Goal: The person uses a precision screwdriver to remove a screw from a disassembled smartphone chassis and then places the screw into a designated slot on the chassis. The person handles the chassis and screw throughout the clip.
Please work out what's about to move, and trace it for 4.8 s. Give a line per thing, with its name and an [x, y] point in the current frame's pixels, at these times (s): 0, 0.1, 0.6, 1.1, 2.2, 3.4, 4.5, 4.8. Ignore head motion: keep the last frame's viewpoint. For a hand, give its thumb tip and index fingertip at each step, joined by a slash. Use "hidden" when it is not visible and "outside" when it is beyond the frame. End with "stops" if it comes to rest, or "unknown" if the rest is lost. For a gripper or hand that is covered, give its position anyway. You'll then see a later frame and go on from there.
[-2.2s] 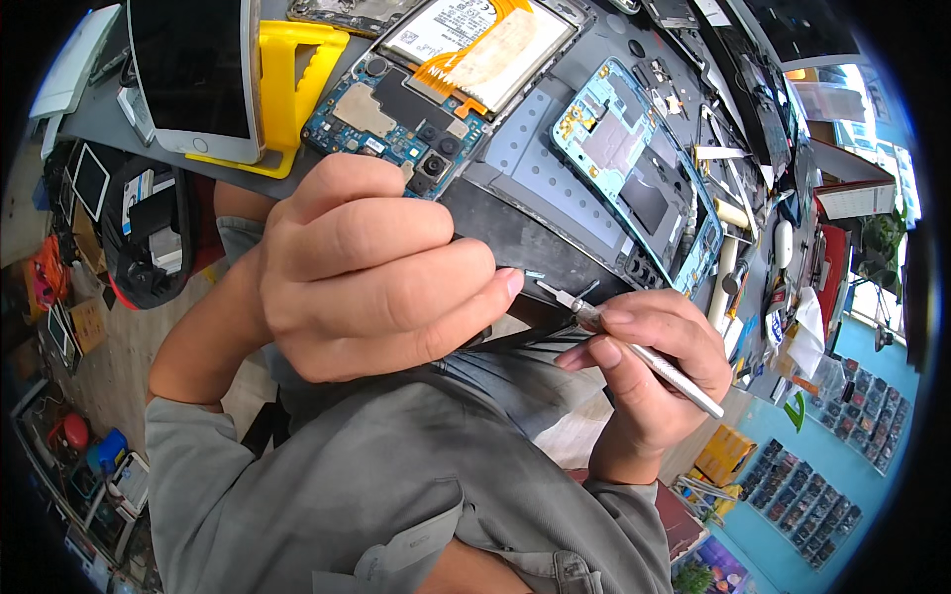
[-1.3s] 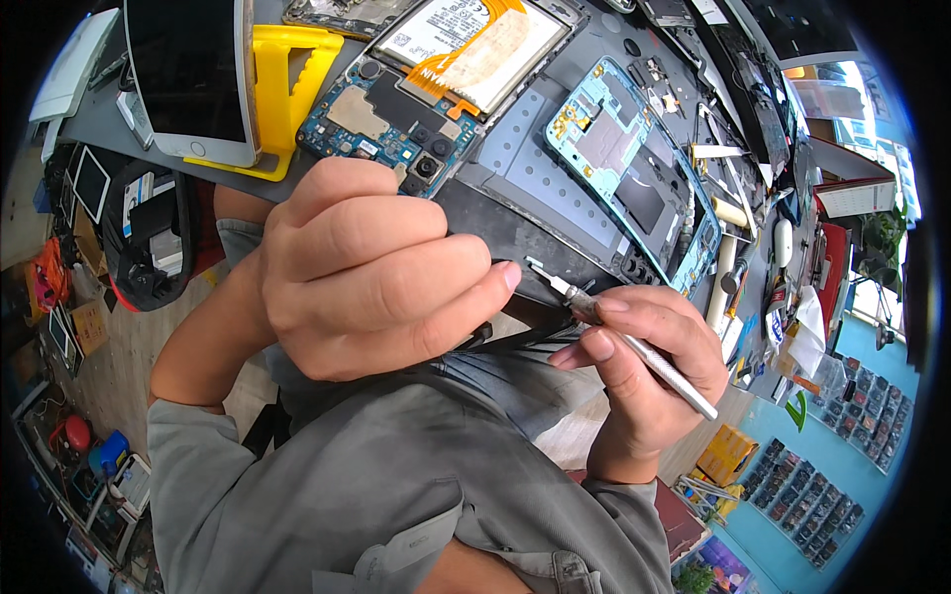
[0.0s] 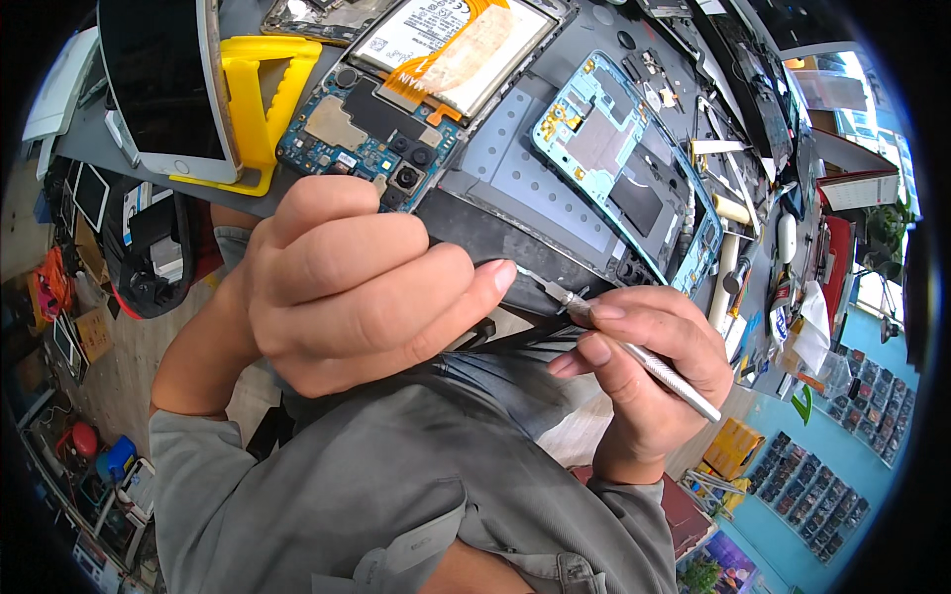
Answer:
silver precision craft knife: [624, 342] [623, 334] [628, 327] stops
left hand: [449, 276]/[499, 285] [444, 274]/[499, 280] [455, 288]/[500, 274] [456, 282]/[503, 269] stops
right hand: [573, 347]/[590, 314] [572, 340]/[588, 307] [582, 341]/[592, 297] [580, 340]/[593, 300] [586, 334]/[593, 308] [582, 336]/[588, 298] stops

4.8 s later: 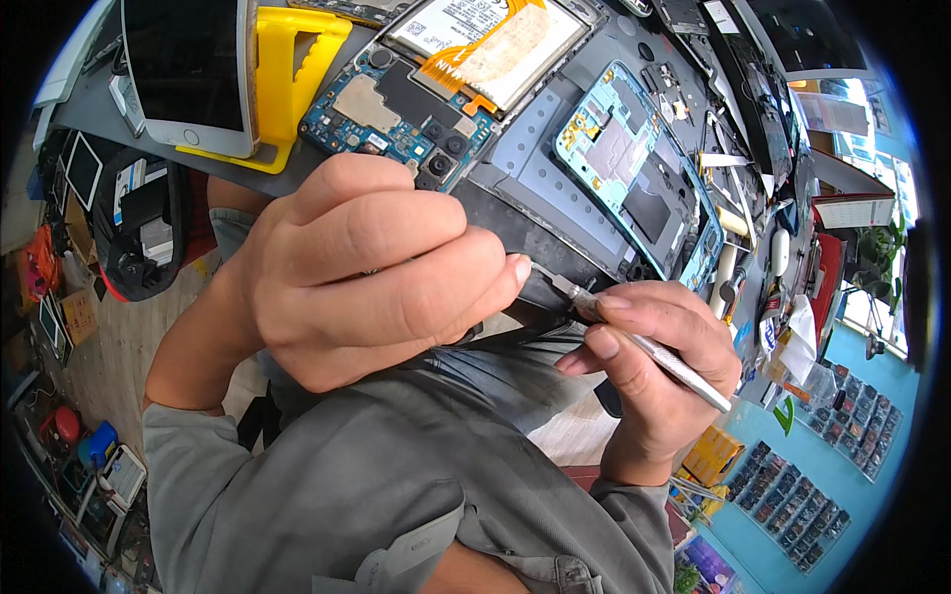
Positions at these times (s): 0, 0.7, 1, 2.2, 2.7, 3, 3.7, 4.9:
silver precision craft knife: [632, 336] [633, 331] [640, 334] [647, 328] [648, 328] [647, 328] [653, 331] [644, 331]
left hand: [457, 274]/[509, 274] [460, 277]/[506, 271] [459, 273]/[508, 271] [468, 280]/[515, 276] [468, 286]/[513, 278] stops
right hand: [585, 347]/[600, 305] [589, 340]/[602, 305] [599, 343]/[613, 307] [602, 347]/[614, 310] [591, 345]/[606, 313] [593, 341]/[608, 310] [605, 345]/[616, 309] [588, 344]/[602, 311]

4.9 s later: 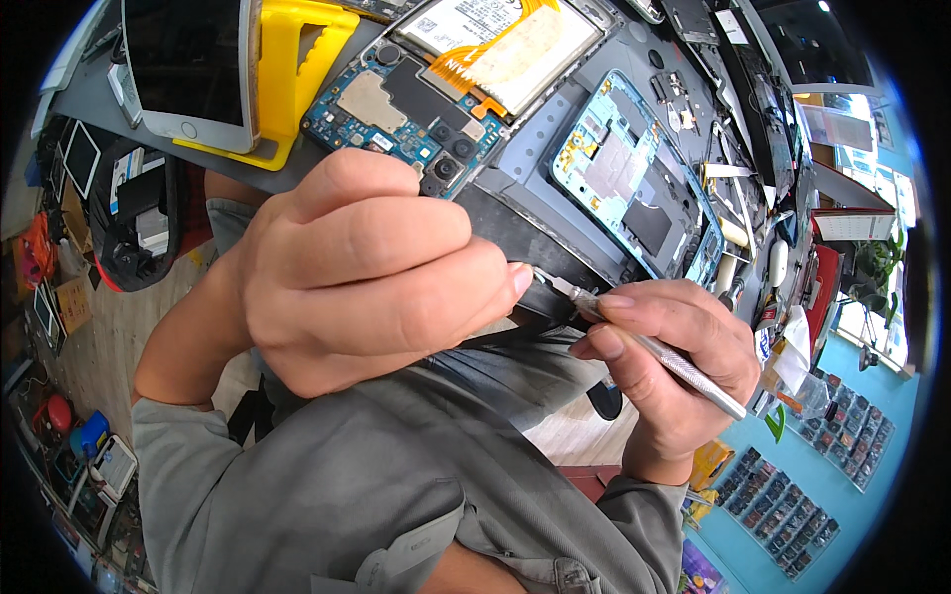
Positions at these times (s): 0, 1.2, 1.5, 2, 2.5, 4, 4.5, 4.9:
silver precision craft knife: [643, 342] [598, 339] [590, 335] [684, 389] [685, 458] [651, 498] [651, 503] [649, 516]
tiny light-blue phone button: [538, 272] [532, 267] [537, 265] [588, 362] [623, 422] [593, 454] [593, 450] [598, 456]
left hand: [469, 294]/[510, 278] [461, 265]/[514, 267] [464, 259]/[516, 265] [526, 374]/[561, 337] [589, 420]/[604, 417] [573, 457]/[581, 453] [569, 448]/[587, 446] [568, 451]/[590, 459]
right hand: [586, 351]/[603, 321] [553, 297]/[580, 259] [558, 291]/[587, 251] [591, 371]/[677, 319] [605, 424]/[692, 424] [619, 494]/[644, 476] [618, 491]/[639, 478] [609, 502]/[636, 494]

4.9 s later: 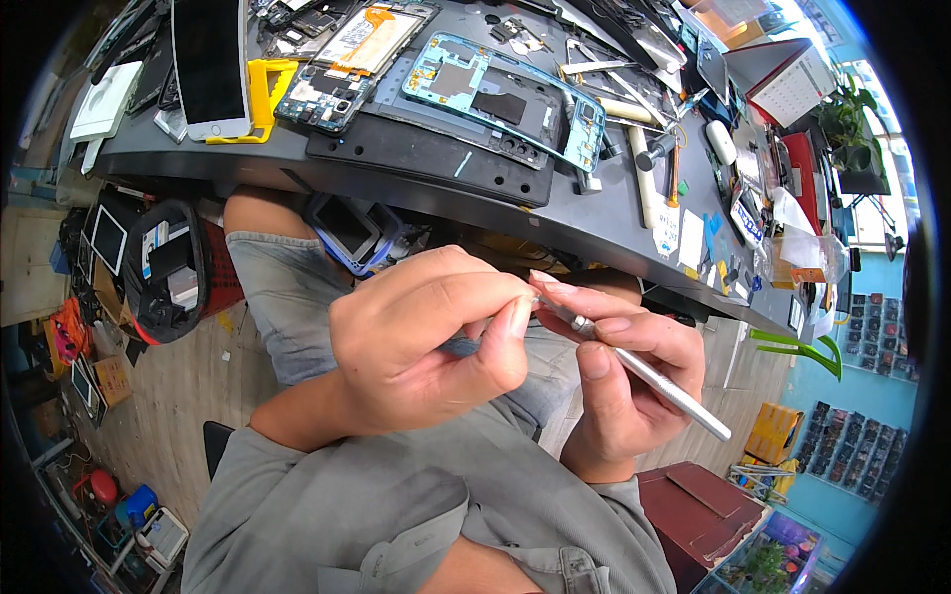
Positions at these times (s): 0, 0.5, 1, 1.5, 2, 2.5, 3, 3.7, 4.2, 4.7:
left hand: [507, 304]/[518, 291] [500, 298]/[514, 285] [496, 296]/[511, 283] [491, 295]/[505, 282] stops
right hand: [575, 355]/[595, 328] [567, 345]/[600, 319] [560, 349]/[577, 333] [557, 344]/[585, 322] [549, 349]/[580, 320] [557, 342]/[590, 319] [560, 339]/[591, 317] [548, 342]/[576, 322] [551, 337]/[585, 316] [556, 336]/[589, 315]

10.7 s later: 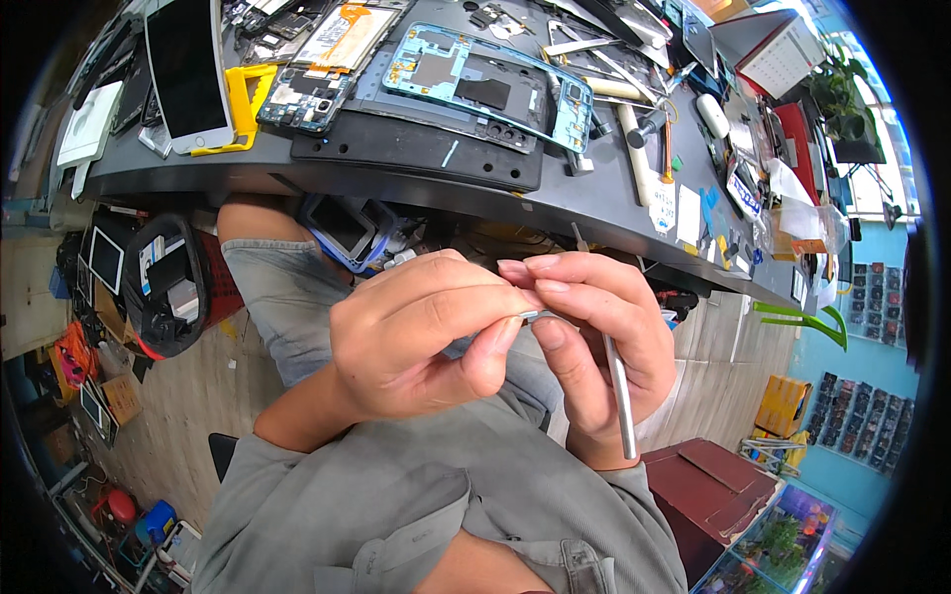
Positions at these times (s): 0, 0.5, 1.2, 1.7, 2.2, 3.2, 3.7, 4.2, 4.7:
silver precision craft knife: [611, 345] [606, 354] [599, 354] [595, 355] [584, 357] [603, 344] [595, 343] [605, 351] [608, 343]
left hand: [497, 306]/[519, 295] [494, 314]/[507, 306] [489, 317]/[497, 313] [507, 314]/[508, 310] [499, 308]/[505, 300] [525, 295]/[528, 291] [515, 287]/[518, 288] [525, 309]/[531, 303] [505, 304]/[514, 297]
right hand: [530, 321]/[542, 282] [525, 332]/[532, 299] [517, 332]/[530, 304] [523, 324]/[533, 300] [528, 317]/[545, 300] [564, 310]/[590, 299] [563, 321]/[589, 306] [570, 326]/[592, 318] [563, 322]/[590, 297]

